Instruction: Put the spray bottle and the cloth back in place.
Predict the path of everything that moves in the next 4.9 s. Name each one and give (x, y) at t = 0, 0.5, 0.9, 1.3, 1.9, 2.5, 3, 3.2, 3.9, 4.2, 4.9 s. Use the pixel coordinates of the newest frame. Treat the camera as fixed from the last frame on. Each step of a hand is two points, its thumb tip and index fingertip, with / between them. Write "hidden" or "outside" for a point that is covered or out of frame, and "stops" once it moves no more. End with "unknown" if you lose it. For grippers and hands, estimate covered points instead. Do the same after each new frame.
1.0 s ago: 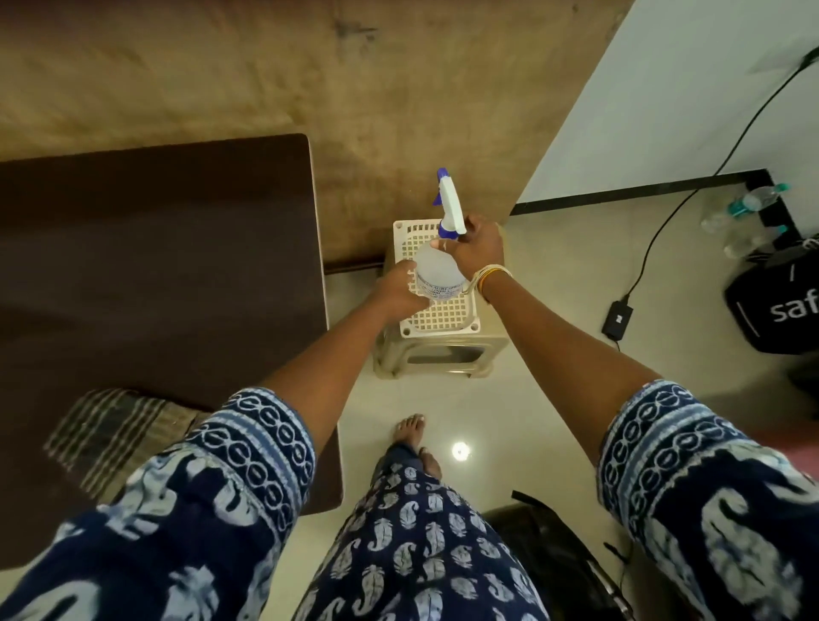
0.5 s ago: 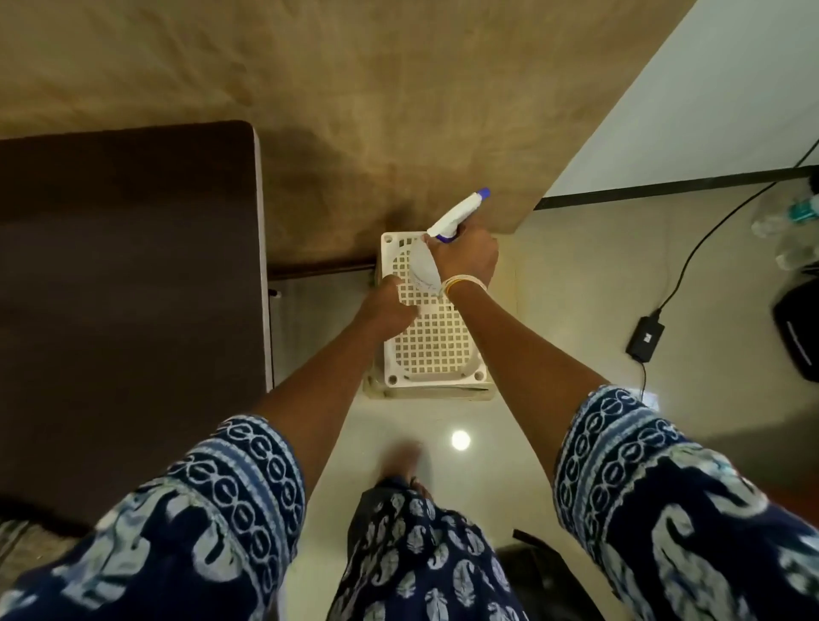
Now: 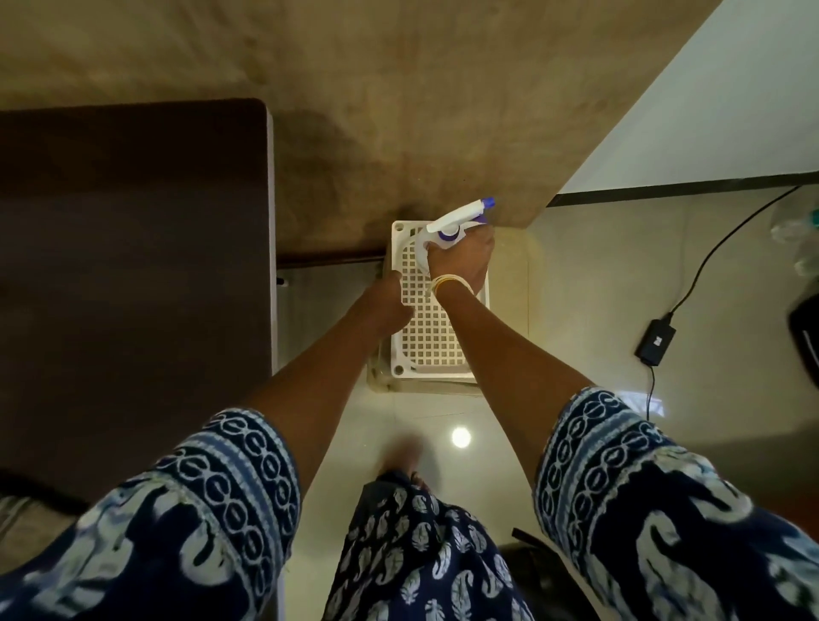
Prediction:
brown plaid cloth: (28, 528) (28, 528) (28, 528) (45, 515) (32, 589) outside (361, 518) (422, 460) (446, 326) (432, 328) (432, 334)
left hand: (414, 304)/(411, 287) (395, 382)/(379, 336) (213, 480)/(226, 429) outside outside outside (277, 538)/(292, 497) (349, 458)/(353, 430) (427, 322)/(409, 309) (405, 320)/(396, 307) (406, 379)/(390, 354)
right hand: (424, 243)/(473, 228) (419, 348)/(442, 325) (273, 441)/(280, 419) outside outside outside outside/(300, 610) (414, 587)/(412, 529) (474, 329)/(476, 323) (468, 320)/(473, 303) (453, 370)/(467, 346)

